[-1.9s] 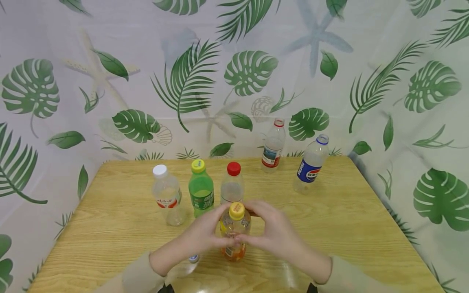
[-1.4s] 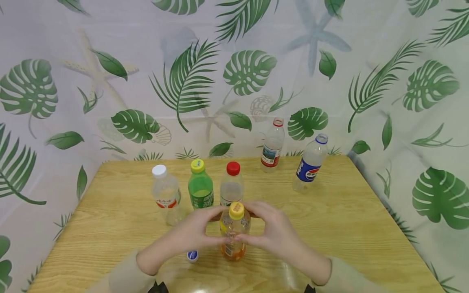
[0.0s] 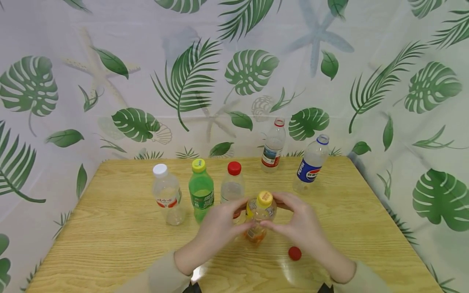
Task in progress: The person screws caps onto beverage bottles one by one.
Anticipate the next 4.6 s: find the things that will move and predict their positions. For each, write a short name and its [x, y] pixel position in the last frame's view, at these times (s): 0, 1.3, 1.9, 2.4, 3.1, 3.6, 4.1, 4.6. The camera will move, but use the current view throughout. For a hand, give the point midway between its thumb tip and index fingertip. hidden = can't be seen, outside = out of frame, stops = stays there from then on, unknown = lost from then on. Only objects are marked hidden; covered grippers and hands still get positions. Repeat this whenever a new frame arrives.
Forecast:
orange drink bottle with yellow cap: [259, 217] [264, 202] [261, 198] stops
left hand: [259, 205] [263, 191] [262, 192] stops
right hand: [268, 204] [273, 186] [271, 182] [270, 180] [270, 180] [270, 180] [269, 178] [270, 169]

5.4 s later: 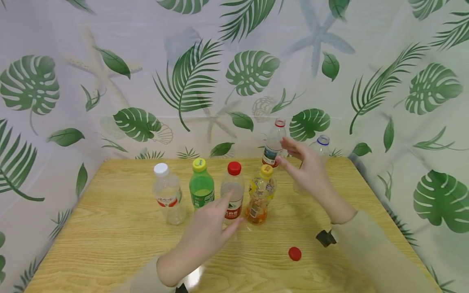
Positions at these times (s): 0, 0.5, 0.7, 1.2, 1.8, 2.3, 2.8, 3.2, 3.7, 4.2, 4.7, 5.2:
left hand: [245, 199] [219, 201] [211, 203] [205, 213] [206, 229] [213, 235] [210, 236] [206, 240] [208, 240] [207, 249] [204, 248] [203, 248]
right hand: [283, 148] [287, 133] [289, 131] [293, 129] [303, 126] [297, 123] [309, 123] [312, 132] [309, 145] [309, 150] stops

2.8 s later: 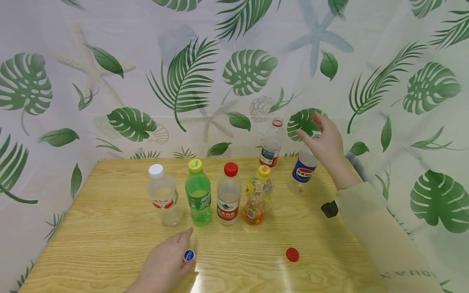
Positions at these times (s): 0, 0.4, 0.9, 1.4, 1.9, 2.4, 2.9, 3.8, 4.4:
Pepsi bottle with blue label: [305, 165] [305, 165] [306, 167] [306, 167] [305, 165] [304, 164] [304, 165] [303, 165] [311, 151]
left hand: [205, 238] [202, 242] [204, 242] [202, 250] [199, 249] stops
right hand: [307, 124] [311, 133] [307, 146] [307, 151] [307, 150] [307, 152] [307, 151] [306, 151] [314, 137]

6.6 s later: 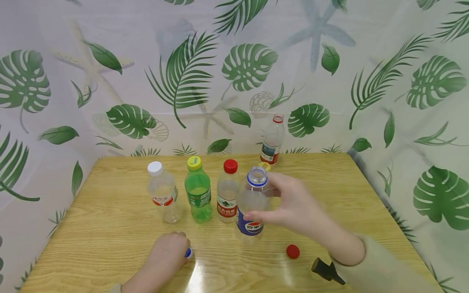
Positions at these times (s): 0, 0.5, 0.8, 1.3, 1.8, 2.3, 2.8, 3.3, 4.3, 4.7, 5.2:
Pepsi bottle with blue label: [252, 208] [244, 221] [241, 224] [239, 225] [236, 226] stops
blue and white bottle cap: [188, 253] [188, 254] [188, 254] [188, 254] [188, 253] [187, 253] [187, 253] [189, 248] [196, 206] [207, 188] [233, 186]
left hand: [195, 247] [195, 246] [195, 247] [196, 247] [196, 247] [196, 248] [197, 249] [199, 241] [207, 200] [215, 183] [234, 178]
right hand: [253, 195] [243, 208] [241, 211] [240, 211] stops

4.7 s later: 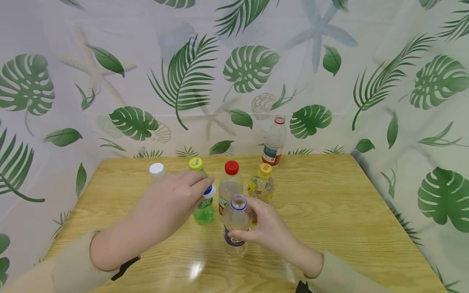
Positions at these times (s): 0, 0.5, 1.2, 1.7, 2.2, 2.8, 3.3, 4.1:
blue and white bottle cap: [209, 190] [235, 188] [243, 198] [241, 202] [240, 201] stops
left hand: [217, 185] [235, 180] [243, 190] [242, 195] [245, 198] [249, 199] stops

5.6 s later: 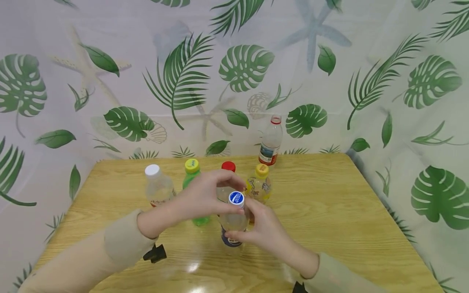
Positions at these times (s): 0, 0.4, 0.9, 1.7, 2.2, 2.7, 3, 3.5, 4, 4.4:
left hand: [251, 196] [248, 196] [250, 196] [251, 196] [250, 199] [249, 201] [249, 202] [250, 199] [243, 197] [238, 209]
right hand: [238, 217] [236, 212] [237, 216] [239, 215] [236, 212] stops

